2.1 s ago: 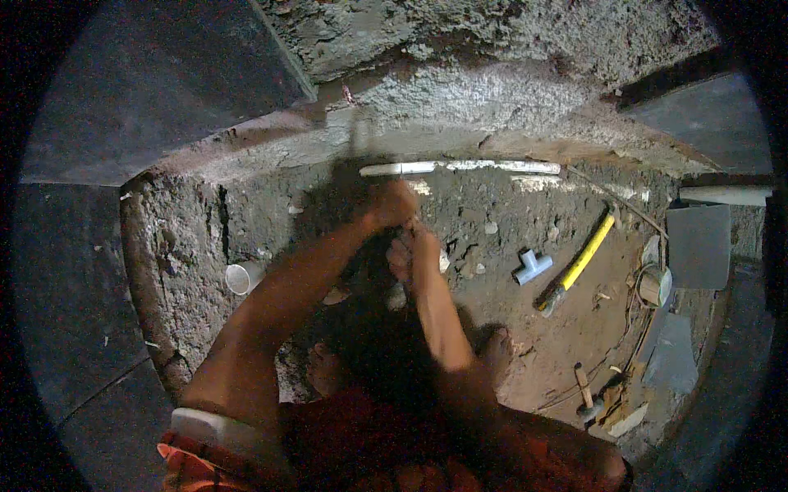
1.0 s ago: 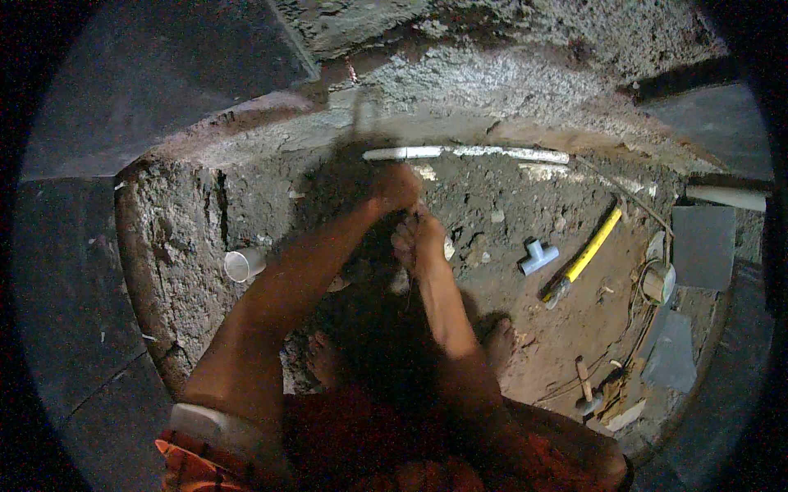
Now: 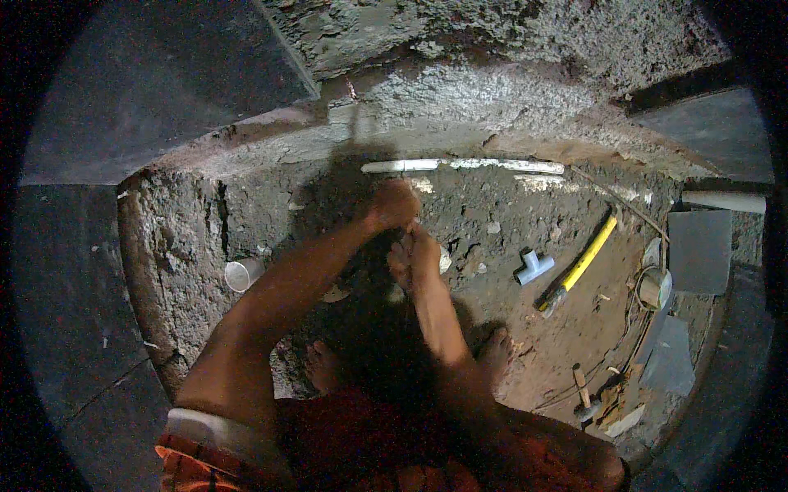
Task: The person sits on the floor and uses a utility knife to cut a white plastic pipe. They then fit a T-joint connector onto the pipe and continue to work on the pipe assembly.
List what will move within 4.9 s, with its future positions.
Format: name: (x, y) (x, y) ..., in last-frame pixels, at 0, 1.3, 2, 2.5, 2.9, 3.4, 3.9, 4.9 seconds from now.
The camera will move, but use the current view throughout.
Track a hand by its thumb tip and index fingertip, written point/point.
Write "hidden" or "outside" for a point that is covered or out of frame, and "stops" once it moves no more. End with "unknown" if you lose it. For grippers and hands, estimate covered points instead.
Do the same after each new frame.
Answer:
orange hacksaw blade: (411, 244) (410, 256) (406, 231) (402, 242) (395, 252) (380, 235) (363, 216) (369, 219)
left hand: (406, 206)/(402, 200) (407, 206)/(404, 198) (399, 195)/(395, 191) (400, 196)/(396, 191) (392, 210)/(387, 205) (401, 195)/(394, 192) (361, 182)/(349, 182) (372, 174)/(357, 181)
right hand: (404, 215)/(393, 225) (398, 221)/(386, 232) (400, 206)/(386, 219) (394, 213)/(384, 222) (395, 219)/(380, 226) (398, 224)/(391, 228) (477, 334)/(485, 327) (452, 288)/(455, 285)

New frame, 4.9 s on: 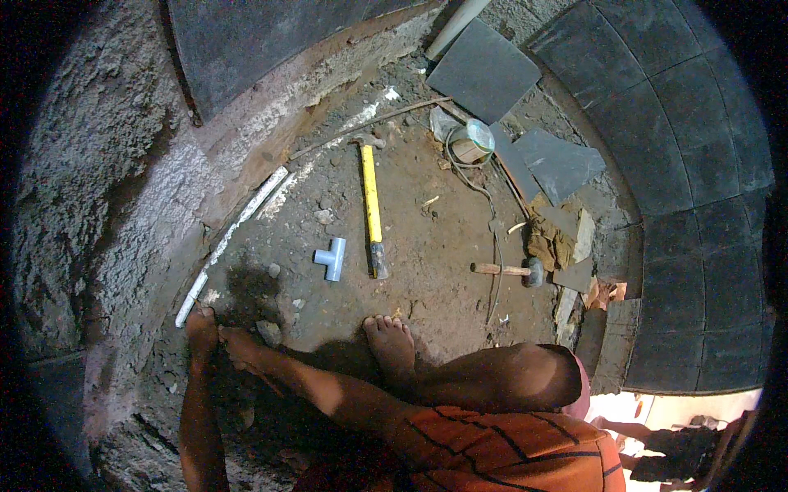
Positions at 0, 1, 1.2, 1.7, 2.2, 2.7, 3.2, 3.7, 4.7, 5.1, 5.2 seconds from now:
orange hacksaw blade: (229, 341) (253, 337) (252, 338) (266, 321) (265, 330) (270, 322) (273, 332) (262, 327) (262, 324) (278, 308) (271, 302)
left hand: (207, 307)/(206, 320) (241, 317)/(235, 314) (240, 315)/(233, 311) (249, 298)/(244, 299) (256, 297)/(249, 296) (255, 299)/(249, 298) (256, 300)/(251, 302) (251, 303)/(243, 301) (236, 288)/(234, 293) (238, 283)/(254, 293) (235, 280)/(254, 285)
right hand: (318, 329)/(319, 324) (238, 325)/(239, 334) (240, 319)/(241, 329) (238, 311)/(243, 327) (243, 311)/(249, 326) (238, 313)/(242, 326) (244, 315)/(248, 330) (233, 316)/(239, 330) (232, 312)/(236, 327) (245, 313)/(253, 324) (242, 313)/(247, 321)

